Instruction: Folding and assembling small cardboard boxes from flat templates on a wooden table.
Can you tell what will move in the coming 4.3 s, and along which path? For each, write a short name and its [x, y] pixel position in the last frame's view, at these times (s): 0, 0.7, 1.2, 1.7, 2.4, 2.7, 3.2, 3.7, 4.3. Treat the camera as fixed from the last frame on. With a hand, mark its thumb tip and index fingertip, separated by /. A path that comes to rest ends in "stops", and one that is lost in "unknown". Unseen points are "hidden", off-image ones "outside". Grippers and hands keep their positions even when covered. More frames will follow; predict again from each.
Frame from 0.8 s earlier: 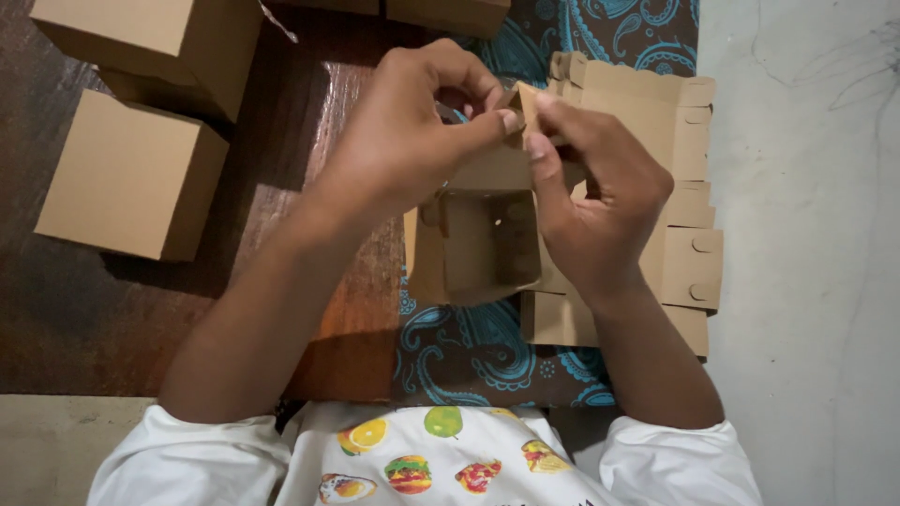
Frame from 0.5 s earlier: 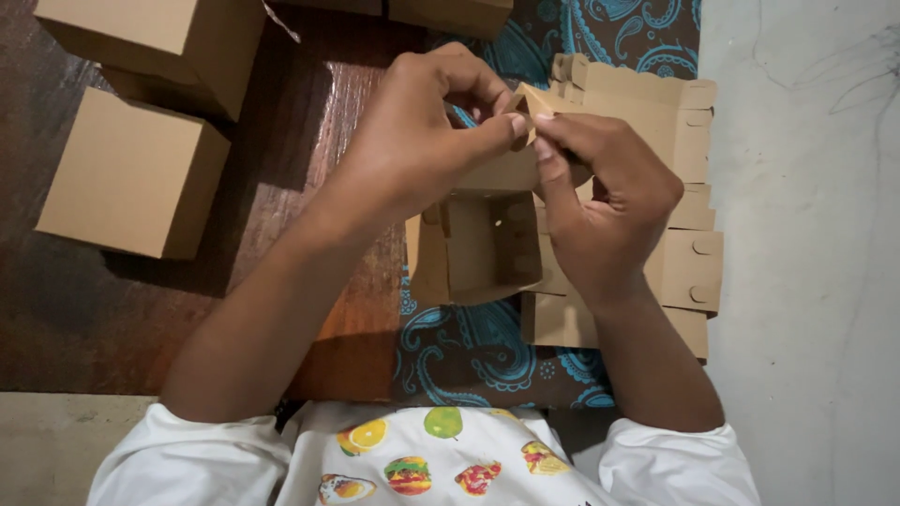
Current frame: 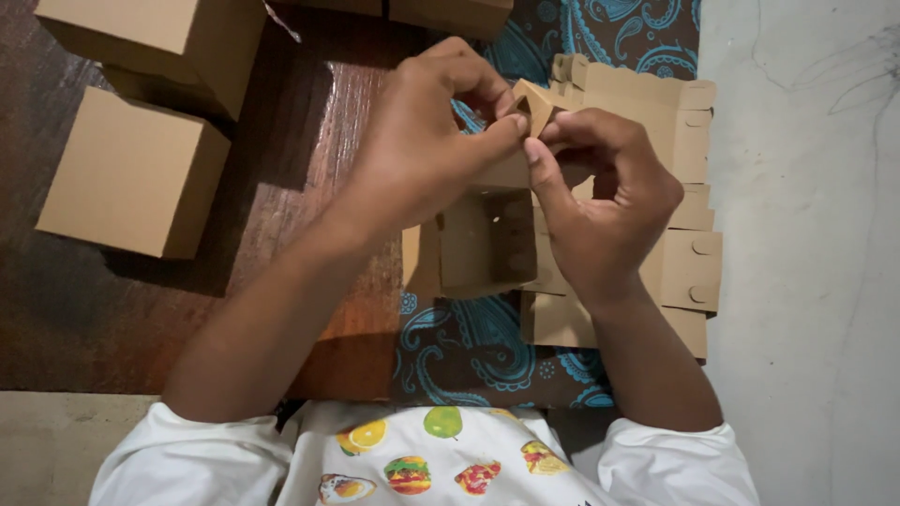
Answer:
small brown cardboard box: [489, 202] [504, 199] [505, 194] [504, 177] [505, 178] [510, 176] [509, 187] [498, 148] [485, 150]
left hand: [520, 119]/[505, 131] [529, 123]/[512, 137] [540, 125]/[529, 131] [509, 105]/[514, 110] [526, 131]/[524, 122] [533, 142]/[517, 118] [495, 139]/[533, 82] [428, 66]/[460, 14] [405, 163]/[408, 167]
right hand: [534, 138]/[560, 127] [538, 141]/[570, 119] [541, 140]/[575, 120] [551, 126]/[561, 114] [535, 139]/[547, 124] [537, 134]/[537, 131] [500, 157]/[492, 145] [561, 147]/[609, 38] [563, 145]/[549, 61]

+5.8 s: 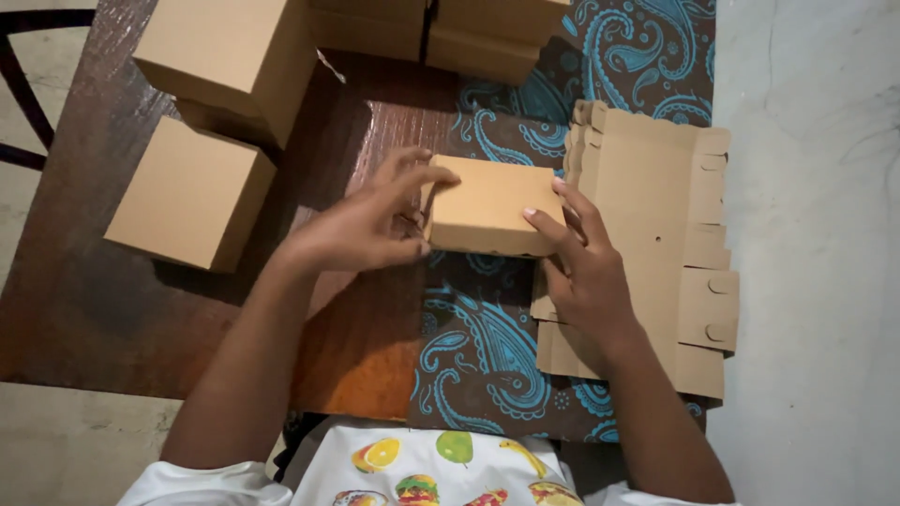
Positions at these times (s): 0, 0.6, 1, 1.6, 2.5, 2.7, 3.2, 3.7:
left hand: [418, 248]/[452, 174] [424, 262]/[447, 204] [423, 261]/[450, 203] [422, 257]/[448, 202] [424, 249]/[454, 196] [437, 261]/[457, 195] [452, 232]/[439, 159] [439, 198]/[432, 155]
right hand: [545, 248]/[526, 213] [541, 267]/[520, 237] [548, 263]/[528, 227] [553, 257]/[530, 221] [547, 253]/[539, 221] [538, 254]/[540, 224] [535, 242]/[539, 227] [539, 245]/[541, 230]

